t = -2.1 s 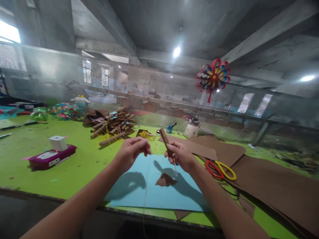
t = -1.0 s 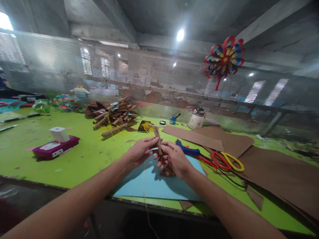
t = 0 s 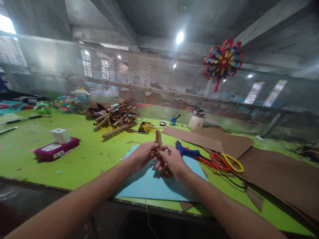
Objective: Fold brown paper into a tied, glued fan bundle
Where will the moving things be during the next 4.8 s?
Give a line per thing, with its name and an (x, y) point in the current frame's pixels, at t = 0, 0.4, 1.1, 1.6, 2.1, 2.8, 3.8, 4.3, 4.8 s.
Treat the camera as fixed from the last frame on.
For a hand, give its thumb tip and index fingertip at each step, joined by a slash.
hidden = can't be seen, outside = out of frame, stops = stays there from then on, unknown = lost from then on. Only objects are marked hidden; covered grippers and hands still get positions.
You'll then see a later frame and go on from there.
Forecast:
folded brown paper strip: (159, 145) (158, 145) (155, 141) (153, 147) (150, 147) (151, 151) (149, 149) (148, 147) (151, 149)
yellow string piece: (146, 195) (145, 194) (145, 193) (143, 192) (143, 189) (143, 191) (143, 188) (143, 192) (146, 196)
yellow string piece: hidden hidden hidden hidden hidden hidden hidden (153, 110) (149, 151)
tangle of yellow string: (147, 127) (147, 127) (147, 127) (147, 127) (146, 129) (147, 127) (147, 128) (152, 130) (153, 132)
left hand: (161, 147)/(162, 152) (160, 145)/(162, 154) (158, 143)/(160, 145) (153, 148)/(157, 147) (150, 148)/(153, 147) (152, 148)/(154, 148) (150, 147)/(152, 147) (150, 147)/(152, 146) (155, 149)/(155, 148)
right hand: (157, 150)/(158, 150) (155, 150)/(156, 151) (156, 149)/(154, 154) (154, 128)/(156, 130) (143, 129)/(145, 129) (149, 116)/(150, 117) (149, 109)/(149, 110) (155, 88)/(156, 87) (150, 157)/(152, 158)

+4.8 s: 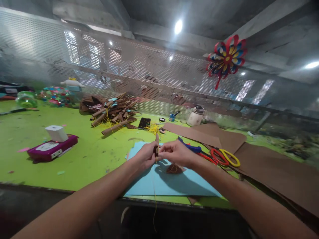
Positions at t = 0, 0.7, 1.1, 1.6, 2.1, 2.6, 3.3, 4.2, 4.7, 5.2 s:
yellow string piece: (155, 193) (154, 191) (154, 191) (153, 191) (153, 191) (154, 192) (154, 194) (154, 192) (154, 190) (149, 189)
yellow string piece: (158, 149) (157, 154) (165, 141) (162, 150) (159, 156) (158, 157) (153, 171) (162, 183) stops
left hand: (161, 146)/(161, 146) (162, 148)/(163, 148) (163, 147)/(164, 148) (163, 148)/(163, 147) (161, 149)/(161, 148) (160, 148)/(162, 147) (160, 147)/(163, 146) (162, 146)/(165, 148) (159, 145)/(161, 148) (166, 143)/(167, 149)
right hand: (160, 155)/(161, 156) (159, 162)/(157, 166) (167, 145)/(166, 147) (164, 152)/(162, 154) (164, 157)/(162, 159) (162, 164)/(160, 167) (160, 179)/(165, 182) (160, 144)/(164, 147) (161, 136)/(164, 140) (148, 114)/(147, 116)

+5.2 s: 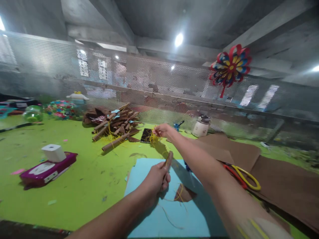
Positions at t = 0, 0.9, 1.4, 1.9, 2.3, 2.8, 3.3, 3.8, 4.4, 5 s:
folded brown paper strip: (167, 166) (192, 203) (196, 202) (193, 197) (176, 169) (180, 168) (184, 174) (185, 177) (183, 179) (179, 172)
yellow string piece: (154, 224) hidden hidden hidden (167, 238) (170, 238) outside outside outside (179, 237)
yellow string piece: (167, 217) (181, 174) (193, 192) (195, 194) (178, 213) (183, 214) (185, 214) (188, 217) (184, 218) (183, 203)
tangle of yellow string: (154, 137) (154, 99) (155, 90) (146, 136) stops
left hand: (173, 163)/(173, 169) (187, 210)/(200, 206) (185, 209)/(198, 208) (191, 207)/(199, 211) (181, 171)/(183, 173) (183, 171)/(185, 173) (185, 178)/(190, 180) (183, 180)/(190, 183) (180, 183)/(188, 177) (182, 176)/(183, 177)
right hand: (152, 126)/(151, 128) (154, 90)/(152, 95) (155, 90)/(152, 90) unknown

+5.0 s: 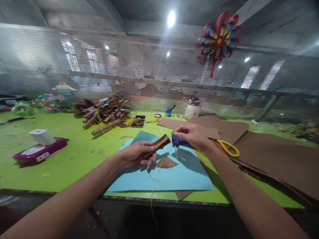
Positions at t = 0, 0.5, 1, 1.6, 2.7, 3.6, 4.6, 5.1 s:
folded brown paper strip: (157, 145) (157, 145) (157, 143) (151, 132) (146, 138) (147, 139) (147, 141) (149, 141)
yellow string piece: (152, 194) (152, 193) (152, 194) (152, 191) (148, 193) (147, 191) (144, 193) (144, 192)
yellow string piece: (159, 170) (160, 169) (160, 171) (160, 168) (164, 181) (165, 181) (162, 181) (163, 181)
blue hot glue gun: (178, 141) (178, 141) (178, 141) (178, 141) (178, 141) (178, 141) (176, 125) (173, 129)
left hand: (158, 148)/(162, 150) (158, 148)/(162, 150) (157, 144)/(162, 148) (152, 136)/(157, 130) (150, 140)/(150, 140) (150, 140)/(151, 140) (150, 143)/(151, 143) (151, 143)/(153, 144)
right hand: (174, 135)/(175, 137) (174, 132)/(174, 135) (170, 136)/(171, 139) (161, 141)/(159, 146) (185, 132)/(182, 131) outside (177, 130)/(171, 132) (173, 130)/(173, 142)

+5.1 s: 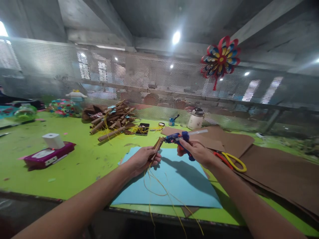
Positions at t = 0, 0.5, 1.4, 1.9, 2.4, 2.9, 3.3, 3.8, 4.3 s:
right hand: (181, 140)/(180, 152) (181, 139)/(181, 151) (182, 139)/(182, 151) (180, 141)/(181, 154) (183, 138)/(183, 150) (181, 140)/(181, 152) (183, 138)/(183, 149) (184, 137)/(183, 145) (183, 139)/(181, 148)

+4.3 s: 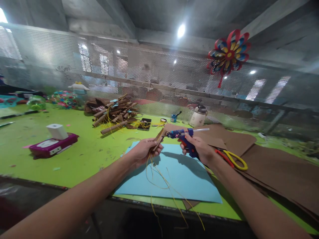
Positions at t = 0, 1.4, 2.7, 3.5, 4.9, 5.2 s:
folded brown paper strip: (158, 141) (157, 142) (159, 142) (159, 141) (167, 144) (166, 145)
blue hot glue gun: (183, 135) (181, 137) (185, 133) (185, 133) (195, 151) (195, 151)
left hand: (160, 143)/(162, 143) (159, 143)/(161, 145) (160, 145)/(162, 146) (161, 145)/(163, 146) (162, 152)/(167, 150) (164, 154)/(166, 153)
right hand: (186, 135)/(183, 143) (184, 138)/(180, 147) (188, 133)/(185, 141) (189, 133)/(185, 140) (164, 141)/(170, 130) (167, 142)/(170, 133)

